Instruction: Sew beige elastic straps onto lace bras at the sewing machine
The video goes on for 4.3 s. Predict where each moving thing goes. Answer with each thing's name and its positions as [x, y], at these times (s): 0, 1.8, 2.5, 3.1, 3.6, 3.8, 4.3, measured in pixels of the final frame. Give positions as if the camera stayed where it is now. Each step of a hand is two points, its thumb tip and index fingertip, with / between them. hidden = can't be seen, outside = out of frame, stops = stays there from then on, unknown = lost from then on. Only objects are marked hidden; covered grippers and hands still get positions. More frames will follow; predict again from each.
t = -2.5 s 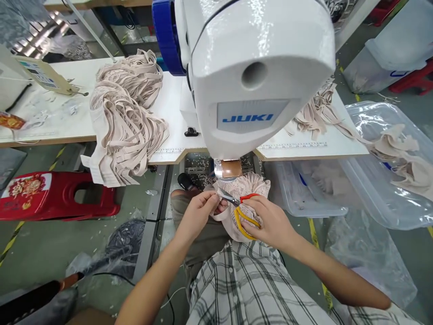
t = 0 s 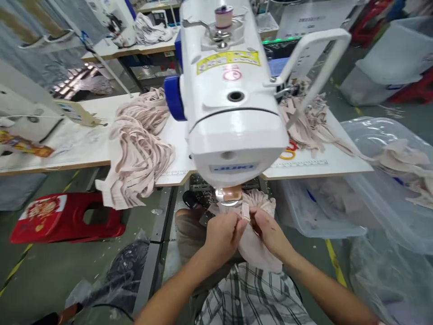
beige lace bra with straps: [254, 239] [247, 207] [248, 209] [248, 209] [257, 231] [263, 238] [252, 270]
left hand: [245, 220]/[239, 232] [225, 196]/[222, 194] [227, 194]/[229, 202] [225, 195]/[228, 194] [246, 236]/[241, 220] [242, 235]/[241, 236] [252, 253]/[252, 265]
right hand: [254, 212]/[244, 221] [233, 171]/[232, 171] [241, 176]/[237, 176] [240, 174]/[236, 174] [256, 241]/[254, 242] [257, 264]/[258, 267] [275, 232]/[270, 227]

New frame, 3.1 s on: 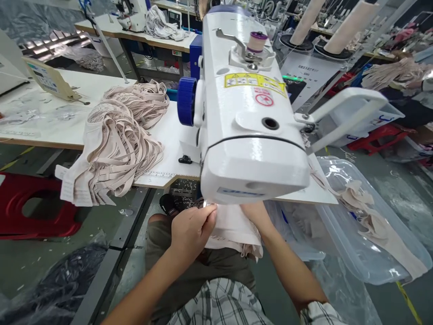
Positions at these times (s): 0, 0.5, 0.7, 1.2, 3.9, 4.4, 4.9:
beige lace bra with straps: [233, 227] [240, 253] [244, 261] [228, 297] [235, 263] [236, 255] [246, 263]
left hand: [213, 209]/[215, 209] [228, 257]/[225, 239] [223, 255]/[221, 256] [232, 277]/[228, 291] unknown
right hand: [230, 190]/[226, 188] [238, 265]/[235, 265] [236, 292]/[235, 294] [253, 253]/[248, 246] [231, 290]/[222, 278] [229, 285]/[225, 272] [241, 243]/[232, 247]

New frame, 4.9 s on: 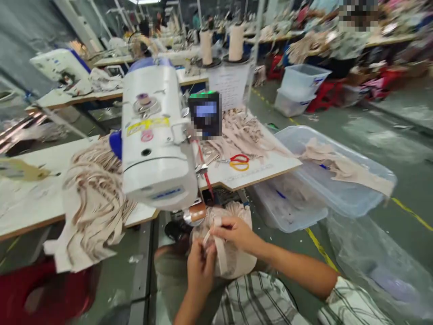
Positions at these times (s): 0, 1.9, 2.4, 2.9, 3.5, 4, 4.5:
beige lace bra with straps: [227, 248] [206, 243] [208, 241] [206, 231] [208, 227] [210, 229] [223, 244]
left hand: [209, 247]/[211, 241] [194, 216]/[199, 216] [193, 217]/[197, 217] [183, 224]/[187, 224] [183, 221]/[181, 223] [189, 220]/[181, 221] [212, 232]/[214, 235]

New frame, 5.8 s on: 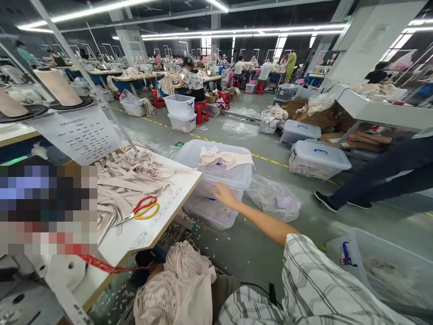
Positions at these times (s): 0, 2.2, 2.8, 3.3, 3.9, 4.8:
beige lace bra: [225, 158] [208, 199] [205, 233] [208, 237] [213, 283] [191, 314]
right hand: [210, 194]/[207, 190] [203, 172]/[206, 174] [199, 199]/[201, 200] [204, 207]/[203, 209] [205, 253]/[200, 253] [207, 218]/[206, 216]

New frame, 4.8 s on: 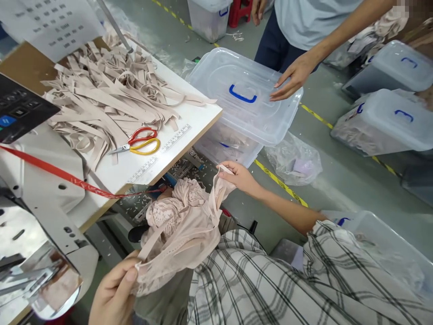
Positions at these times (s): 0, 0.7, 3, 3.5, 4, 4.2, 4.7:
beige lace bra with straps: hidden [185, 227] [224, 246] [189, 294] outside outside outside
beige lace bra: [186, 244] [224, 218] [262, 98] [244, 103] hidden hidden hidden
left hand: [136, 269]/[140, 270] [172, 209]/[173, 217] [203, 238]/[203, 229] [168, 286]/[176, 264] outside outside outside
right hand: [216, 174]/[216, 170] [215, 177]/[218, 177] [270, 25]/[275, 39] unknown

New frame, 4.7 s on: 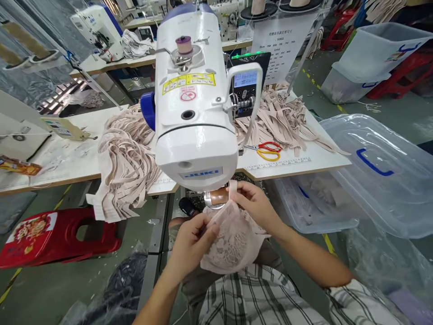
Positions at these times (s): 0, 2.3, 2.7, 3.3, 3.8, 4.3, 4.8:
beige lace bra with straps: [231, 240] [244, 214] [244, 211] [228, 215] [228, 218] [228, 218] [248, 237]
left hand: [219, 223]/[214, 232] [226, 209]/[225, 194] [228, 210]/[226, 194] [211, 200]/[206, 194] [217, 204]/[207, 205] [205, 203]/[208, 215] [225, 223]/[236, 230]

